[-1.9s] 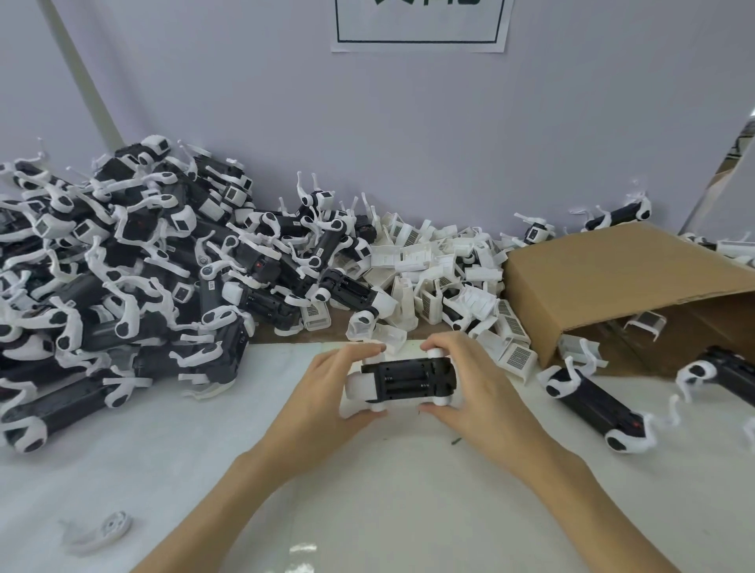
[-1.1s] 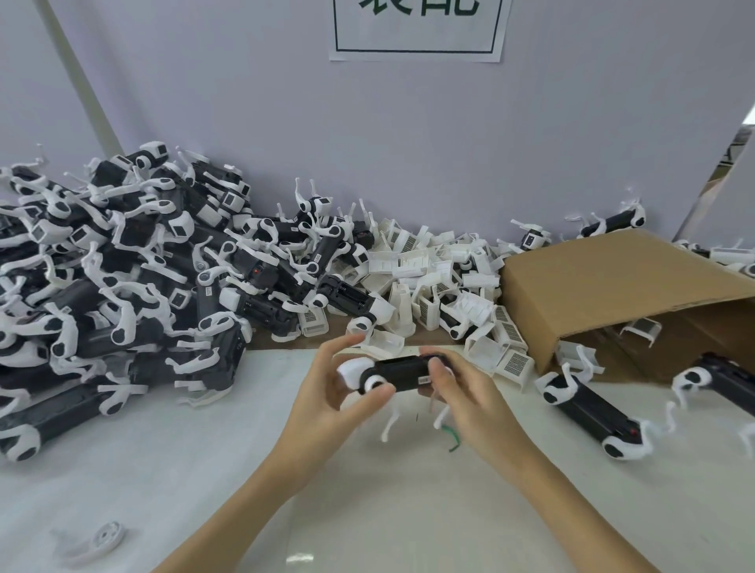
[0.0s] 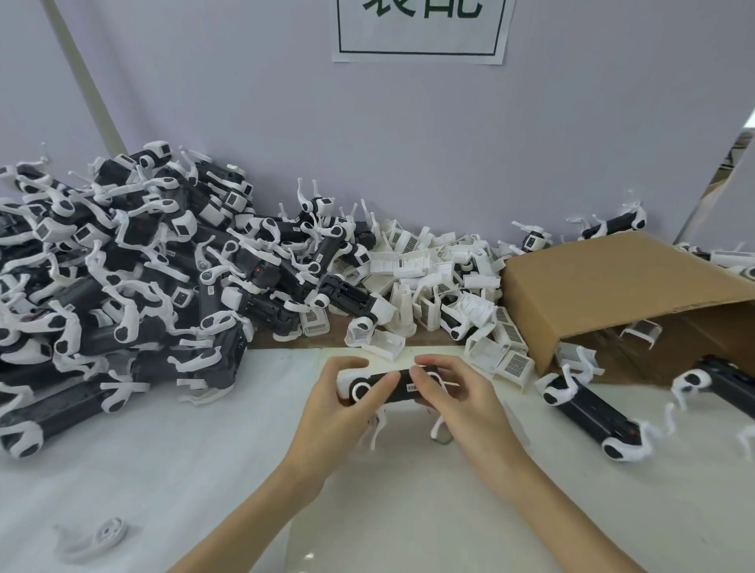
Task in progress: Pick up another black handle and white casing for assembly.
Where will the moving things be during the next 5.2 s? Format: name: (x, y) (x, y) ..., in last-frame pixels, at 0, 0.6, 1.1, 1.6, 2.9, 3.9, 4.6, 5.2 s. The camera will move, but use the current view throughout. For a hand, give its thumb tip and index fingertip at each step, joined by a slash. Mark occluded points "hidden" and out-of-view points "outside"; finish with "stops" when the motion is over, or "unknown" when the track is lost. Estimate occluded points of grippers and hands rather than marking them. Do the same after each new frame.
black handle body with white legs: (395, 385) (344, 415) (359, 385) (360, 384) (388, 407) (389, 393) stops
white vented casing: (385, 344) (385, 344) (383, 344) (416, 340) (387, 394) (392, 406) stops
left hand: (394, 369)/(375, 363) (283, 328)/(319, 387) (329, 344)/(338, 369) (331, 348)/(338, 374) (368, 376)/(373, 362) (379, 396)/(378, 380) stops
right hand: (414, 369)/(414, 359) (334, 471)/(346, 383) (396, 349)/(388, 340) (412, 350)/(427, 322) (394, 389)/(386, 373) (391, 400)/(396, 386) (383, 419)/(392, 396) (384, 409)/(394, 402)

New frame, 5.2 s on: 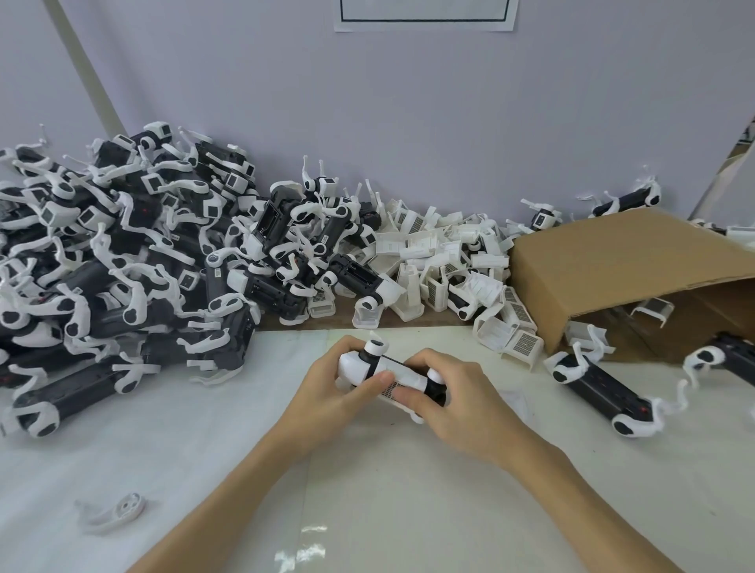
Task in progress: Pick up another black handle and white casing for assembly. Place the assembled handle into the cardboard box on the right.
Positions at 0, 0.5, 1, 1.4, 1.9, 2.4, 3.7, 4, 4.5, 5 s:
black handle body with white legs: (395, 375) (388, 377) (394, 376) (399, 362) (404, 360) (401, 363) hidden hidden hidden hidden
white vented casing: (399, 380) (396, 372) (401, 363) (407, 351) (407, 352) (407, 353) hidden hidden hidden hidden
black handle body with white legs: (356, 276) (356, 276) (356, 276) (356, 276) (356, 276) (356, 276) (360, 278) (393, 303) (399, 355) (407, 348)
left hand: (392, 372)/(385, 355) (378, 349)/(371, 347) (386, 349)/(368, 356) (382, 351)/(379, 327) (401, 357)/(403, 330) (392, 357)/(394, 362) (345, 338)/(375, 360) (343, 331)/(354, 336) (364, 330)/(379, 352) (374, 344)/(386, 335)
right hand: (394, 388)/(403, 380) (408, 355)/(408, 358) (394, 390)/(392, 344) (404, 378)/(400, 334) (413, 380)/(406, 331) (401, 378)/(397, 332) (382, 293)/(388, 282) (439, 300)/(427, 298) (440, 328)/(424, 332) (427, 342)/(432, 327)

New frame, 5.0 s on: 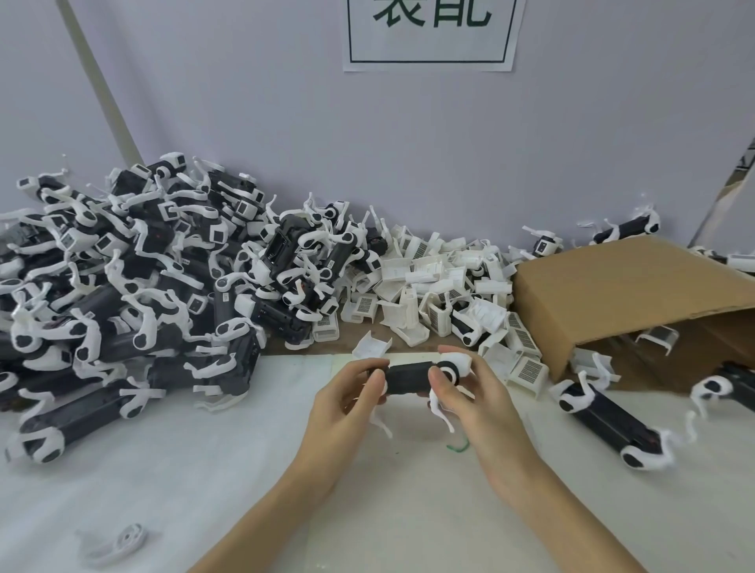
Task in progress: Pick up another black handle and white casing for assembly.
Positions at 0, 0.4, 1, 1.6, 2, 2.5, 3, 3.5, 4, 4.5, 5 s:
black handle body with white legs: (413, 377) (406, 373) (413, 380) (406, 380) (405, 379) (411, 391) (403, 379) (411, 385) (402, 385) (350, 415) (405, 382)
left hand: (379, 372)/(391, 362) (392, 392)/(391, 360) (404, 392)/(402, 354) (389, 361)/(385, 363) (393, 406)/(387, 355) (401, 421)/(385, 365) (394, 370)/(380, 373) (380, 351)/(383, 382) (375, 352)/(381, 359) (274, 334)/(328, 385) (410, 400)/(383, 354)
right hand: (432, 370)/(437, 354) (468, 351)/(427, 363) (433, 404)/(421, 375) (415, 405)/(419, 367) (425, 413)/(424, 367) (432, 421)/(430, 363) (432, 377)/(416, 369) (442, 378)/(413, 381) (428, 381)/(419, 370) (369, 463)/(368, 390) (433, 394)/(433, 349)

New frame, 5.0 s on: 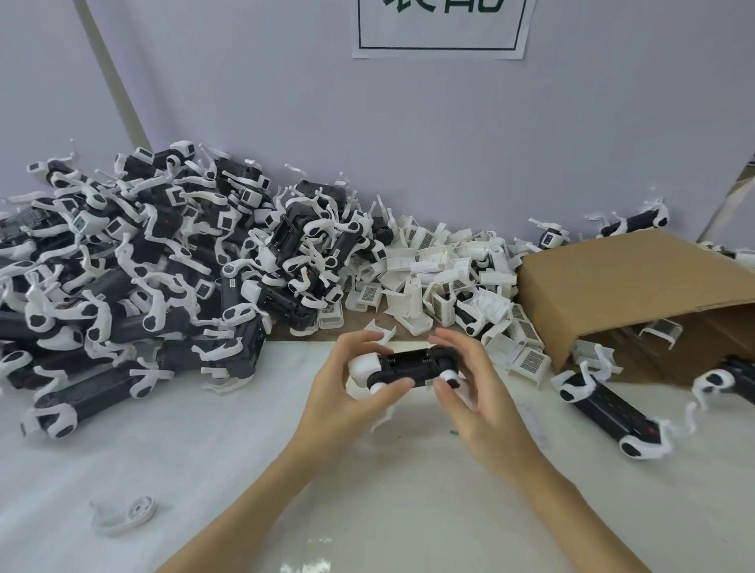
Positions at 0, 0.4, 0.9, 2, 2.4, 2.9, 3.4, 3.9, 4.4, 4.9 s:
black handle body with white legs: (408, 367) (436, 371) (418, 369) (371, 374) (375, 374) (374, 379) (380, 384) (389, 389) (404, 364) (403, 381)
white vented casing: (379, 330) (379, 330) (379, 330) (412, 330) (450, 347) (415, 357) (396, 380) (397, 385) (410, 369) (406, 391)
left hand: (412, 385)/(386, 340) (416, 372)/(414, 336) (382, 342)/(400, 341) (349, 343)/(354, 360) (349, 340)/(354, 359) (352, 336)/(358, 360) (363, 350)/(373, 356) (383, 356)/(379, 357) (391, 366)/(380, 336) (400, 388)/(394, 365)
right hand: (435, 380)/(436, 336) (445, 390)/(420, 363) (455, 373)/(439, 352) (414, 332)/(416, 336) (433, 352)/(441, 336) (397, 372)/(403, 346) (377, 389)/(385, 362) (376, 401)/(381, 366) (402, 386)/(411, 360) (399, 395)/(403, 373)

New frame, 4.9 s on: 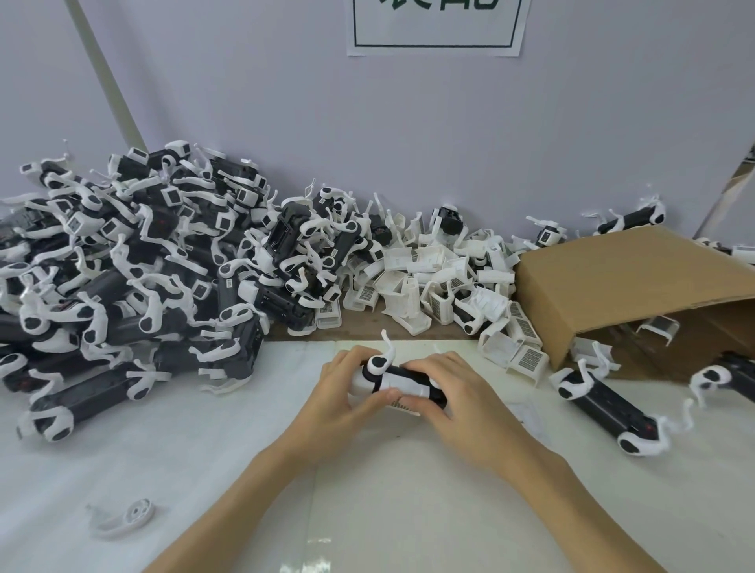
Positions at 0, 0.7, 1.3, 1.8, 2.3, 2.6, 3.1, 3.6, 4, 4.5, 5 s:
black handle body with white legs: (401, 380) (403, 380) (405, 386) (413, 377) (406, 380) (406, 383) (404, 384) (419, 392) (401, 375) (408, 382) (393, 377)
white vented casing: (405, 390) (406, 392) (407, 398) (419, 369) (403, 368) (404, 369) (402, 371) (420, 385) (405, 382) (414, 381) (401, 367)
left hand: (398, 387)/(392, 364) (397, 378)/(390, 367) (398, 386)/(389, 388) (420, 415)/(402, 341) (405, 384)/(400, 363) (404, 385)/(402, 365) (401, 385)/(396, 364) (413, 393)/(418, 361) (395, 376)/(385, 345) (405, 376)/(392, 341) (403, 376)/(372, 362)
right hand: (398, 394)/(401, 372) (404, 390)/(404, 371) (407, 389)/(407, 377) (432, 348)/(426, 354) (412, 380)/(403, 360) (410, 397)/(408, 369) (402, 398)/(406, 369) (430, 369)/(418, 382) (404, 386)/(404, 361) (424, 365)/(411, 363) (397, 399)/(396, 348)

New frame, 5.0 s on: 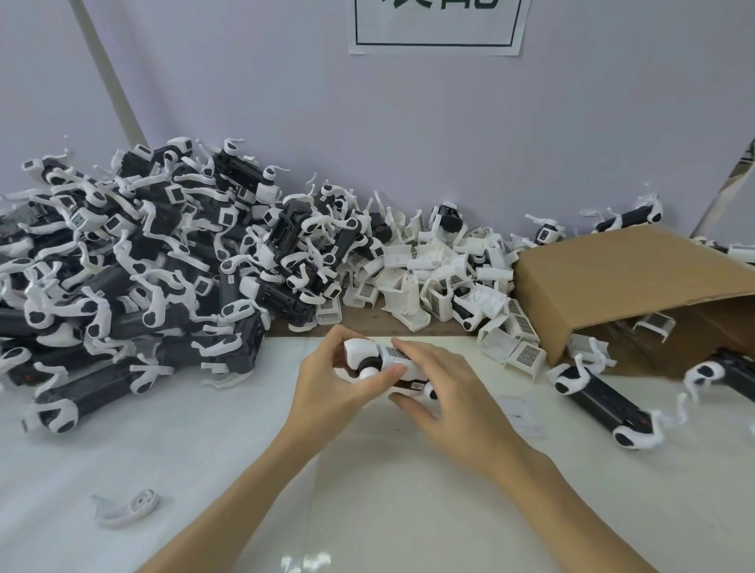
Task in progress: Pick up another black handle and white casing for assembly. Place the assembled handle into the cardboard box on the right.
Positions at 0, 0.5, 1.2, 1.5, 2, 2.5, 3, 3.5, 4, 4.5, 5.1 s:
black handle body with white legs: (393, 371) (391, 366) (405, 359) outside hidden hidden hidden hidden hidden hidden hidden
black handle body with white legs: (285, 228) (285, 228) (285, 228) (285, 228) (294, 223) (308, 224) (422, 344) (412, 357) (415, 353) (415, 360) (407, 351)
left hand: (403, 370)/(372, 356) (383, 353)/(375, 350) (309, 320)/(348, 328) (322, 323)/(350, 342) (324, 253)/(279, 228) (308, 240)/(296, 212) (406, 357)/(428, 324) (385, 340)/(378, 324) (395, 341)/(390, 326) (385, 400)/(405, 349) (384, 334)/(390, 343)
right hand: (397, 393)/(396, 343) (401, 383)/(400, 332) (423, 358)/(418, 365) (554, 268)/(475, 276) (448, 328)/(414, 341) (445, 333)/(418, 344) (450, 320)/(422, 350) (431, 339)/(421, 342) (447, 324)/(426, 340) (471, 317)/(427, 346) (437, 333)/(414, 346)

